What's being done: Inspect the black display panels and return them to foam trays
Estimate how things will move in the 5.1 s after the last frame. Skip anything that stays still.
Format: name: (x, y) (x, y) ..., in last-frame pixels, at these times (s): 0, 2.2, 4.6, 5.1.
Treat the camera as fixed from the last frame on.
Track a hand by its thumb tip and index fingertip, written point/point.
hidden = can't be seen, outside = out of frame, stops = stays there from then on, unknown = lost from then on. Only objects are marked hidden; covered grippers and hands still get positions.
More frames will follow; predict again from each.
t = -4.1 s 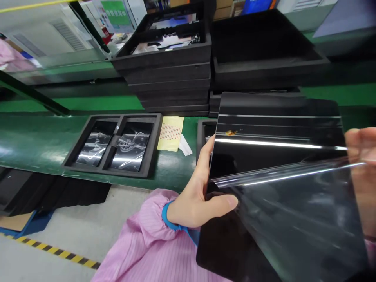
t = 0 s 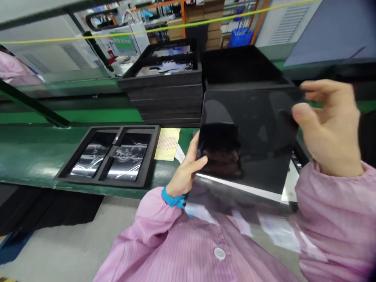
black display panel: (250, 143) (149, 142) (131, 154) (131, 154)
black display panel: hidden (219, 165) (259, 167) (238, 178)
left hand: (209, 154)/(204, 128) (135, 155)/(109, 133) (210, 166)/(201, 134) (192, 169)/(185, 141)
right hand: (296, 107)/(296, 98) (241, 130)/(238, 135) unknown

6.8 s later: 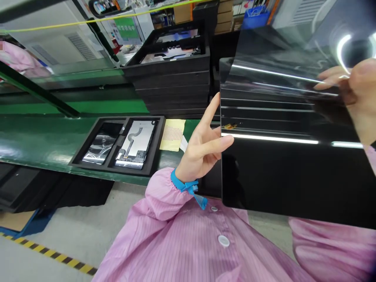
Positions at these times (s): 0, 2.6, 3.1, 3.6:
black display panel: (136, 143) (108, 138) (116, 95) (118, 80)
black display panel: (297, 149) (68, 128) (87, 91) (97, 78)
black display panel: (336, 177) (336, 177) (336, 177) (287, 143)
black foam tray: (119, 143) (99, 134) (106, 97) (107, 83)
left hand: (235, 132)/(220, 93) (116, 162)/(112, 161) (135, 113)/(130, 111) (127, 93)/(124, 87)

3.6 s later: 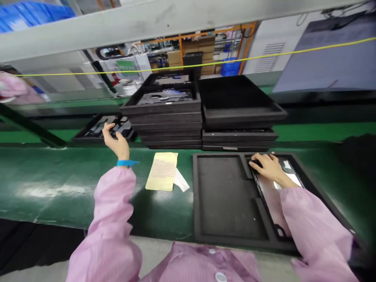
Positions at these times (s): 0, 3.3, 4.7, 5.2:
black display panel: (282, 196) (248, 180) (251, 188) (275, 198)
left hand: (121, 129)/(119, 123) (187, 155)/(197, 136) (218, 204)/(201, 169) (221, 222)/(207, 180)
right hand: (247, 161)/(252, 160) (274, 127)/(276, 136) (287, 151)/(303, 166) unknown

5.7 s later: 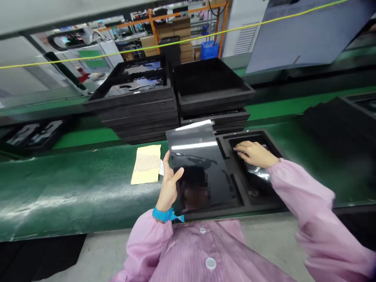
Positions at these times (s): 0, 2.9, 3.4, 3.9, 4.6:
black display panel: (201, 168) (171, 162) (171, 162) hidden hidden
black display panel: (258, 168) (219, 176) (227, 172) (221, 177) (206, 190)
left hand: (185, 167)/(170, 150) (199, 182)/(189, 153) (198, 191)/(185, 151) (173, 178)/(171, 159) (163, 181)/(160, 161)

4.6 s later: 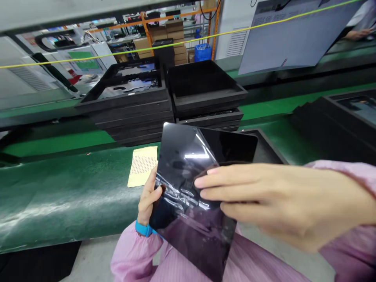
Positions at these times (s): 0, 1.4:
black display panel: (203, 188) (205, 168)
left hand: (160, 182)/(157, 162) (160, 150)/(161, 134)
right hand: (244, 221)/(228, 220) (224, 94)/(229, 101)

